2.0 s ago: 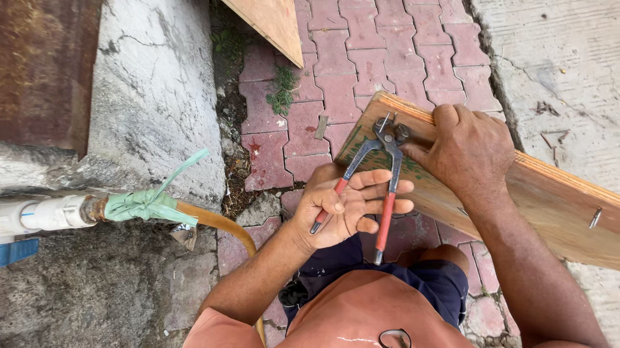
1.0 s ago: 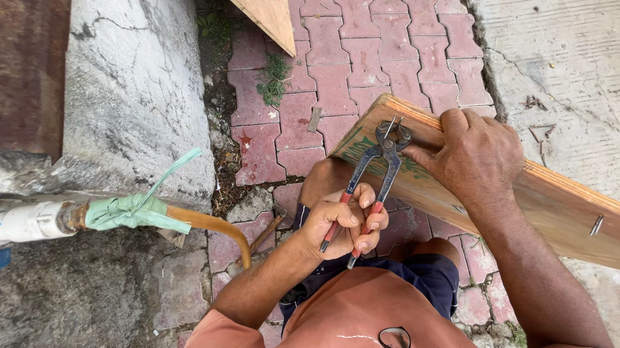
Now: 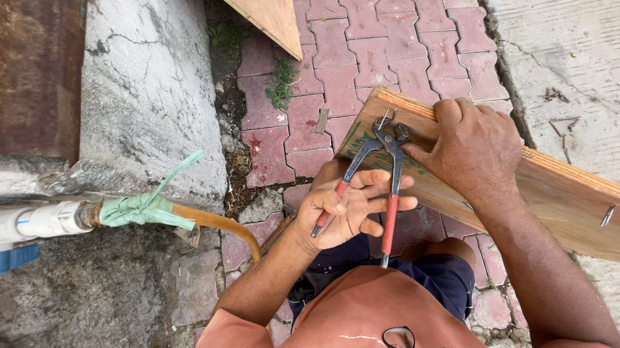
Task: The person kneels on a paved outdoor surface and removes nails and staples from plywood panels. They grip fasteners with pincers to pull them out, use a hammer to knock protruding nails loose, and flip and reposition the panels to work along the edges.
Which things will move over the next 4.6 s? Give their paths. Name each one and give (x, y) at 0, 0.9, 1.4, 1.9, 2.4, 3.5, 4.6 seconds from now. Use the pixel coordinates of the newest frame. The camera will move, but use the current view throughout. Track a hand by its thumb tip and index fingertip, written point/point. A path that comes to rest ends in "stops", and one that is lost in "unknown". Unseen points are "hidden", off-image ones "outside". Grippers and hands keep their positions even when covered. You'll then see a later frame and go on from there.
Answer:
plywood panel with green tree logo: (467, 190) (461, 190) (461, 184) (464, 187) (472, 187) (506, 200) (511, 200)
left hand: (339, 210)/(384, 179) (340, 210)/(352, 198) (355, 220)/(359, 202) (351, 216)/(356, 200) (360, 216)/(391, 193) (367, 216)/(376, 206) (379, 206)/(384, 191)

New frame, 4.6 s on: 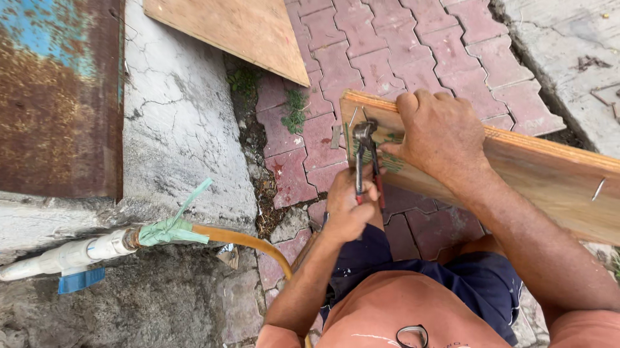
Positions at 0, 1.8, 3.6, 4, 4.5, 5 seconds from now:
red-handled pincers: (366, 161) hidden hidden (353, 149) (366, 143) (364, 138)
plywood panel with green tree logo: (494, 177) hidden hidden (484, 150) (480, 156) (509, 155)
left hand: (369, 203)/(370, 188) (371, 202)/(377, 185) (357, 194)/(366, 183) (357, 201)/(366, 185) (359, 194)/(376, 176) (353, 188)/(369, 174)
right hand: (384, 151)/(408, 111) (382, 115)/(390, 98) (395, 108)/(391, 87) (401, 111)/(405, 85) (402, 115)/(408, 84) (395, 124)/(401, 80)

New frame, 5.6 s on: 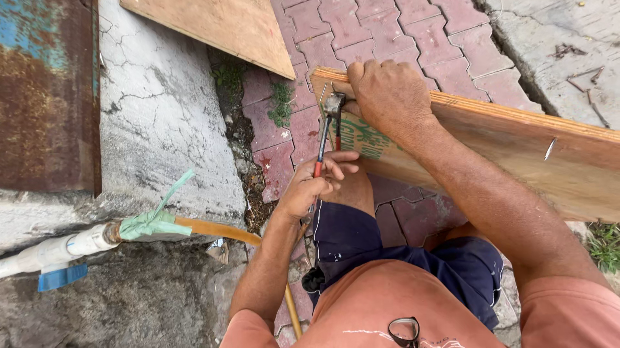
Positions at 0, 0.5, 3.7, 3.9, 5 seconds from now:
red-handled pincers: (329, 133) (330, 126) (270, 216) stops
plywood panel with green tree logo: (475, 150) (473, 139) hidden (407, 130) (448, 129)
wooden-handled hammer: (302, 230) hidden (298, 238) (302, 233) (336, 129)
left hand: (329, 187)/(338, 180) (331, 150)/(329, 148) (310, 233)/(310, 225) (299, 231)/(294, 232) (321, 150)/(316, 133)

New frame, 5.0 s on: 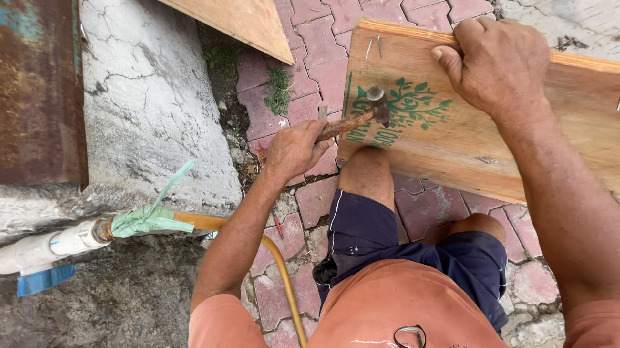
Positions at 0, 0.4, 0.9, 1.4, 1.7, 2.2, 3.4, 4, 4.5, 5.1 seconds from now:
plywood panel with green tree logo: (475, 126) (469, 122) (469, 118) (473, 115) (469, 115) (474, 113) (538, 118) (552, 129) (582, 133) (520, 130)
wooden-handled hammer: (347, 123) (352, 100) (354, 113) (346, 128) (326, 99) (333, 118) (331, 149) (394, 32) outside outside
left hand: (328, 146)/(323, 127) (332, 125)/(327, 106) (337, 136)/(336, 116) (324, 136)/(324, 119) (307, 122)/(305, 109) (312, 134)/(313, 114) (346, 180)/(342, 165) (426, 78)/(403, 62) (442, 26)/(408, 24) (430, 20)/(401, 15)
right hand: (438, 55)/(471, 54) (438, 49)/(467, 51) (434, 48)/(462, 50) (435, 45)/(463, 46) (432, 45)/(459, 45) (429, 42)/(455, 41) (419, 43)/(447, 36) (405, 46)/(428, 39) (459, 68)/(494, 33) outside

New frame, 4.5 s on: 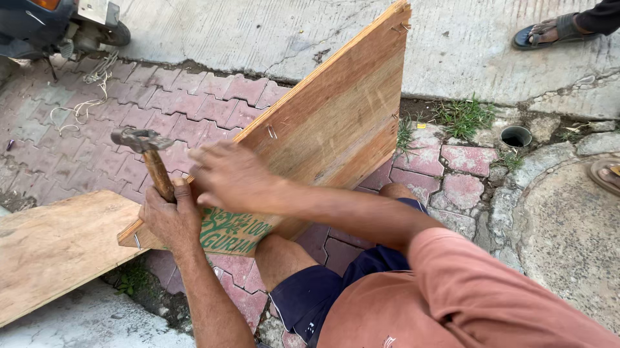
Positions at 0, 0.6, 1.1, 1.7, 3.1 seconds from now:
plywood panel with green tree logo: (315, 140) (297, 163) (301, 160) (300, 151) (302, 141)
wooden-handled hammer: (155, 166) (160, 153) (180, 112) (179, 123) (293, 193)
left hand: (183, 177)/(170, 190) (186, 170)/(172, 181) (199, 129)/(180, 137) (197, 135)/(178, 133) (301, 175)/(308, 162)
right hand: (205, 193)/(199, 165) (306, 104)/(325, 84) (320, 93)/(340, 78) (283, 104)/(296, 95) (310, 83)/(316, 78)

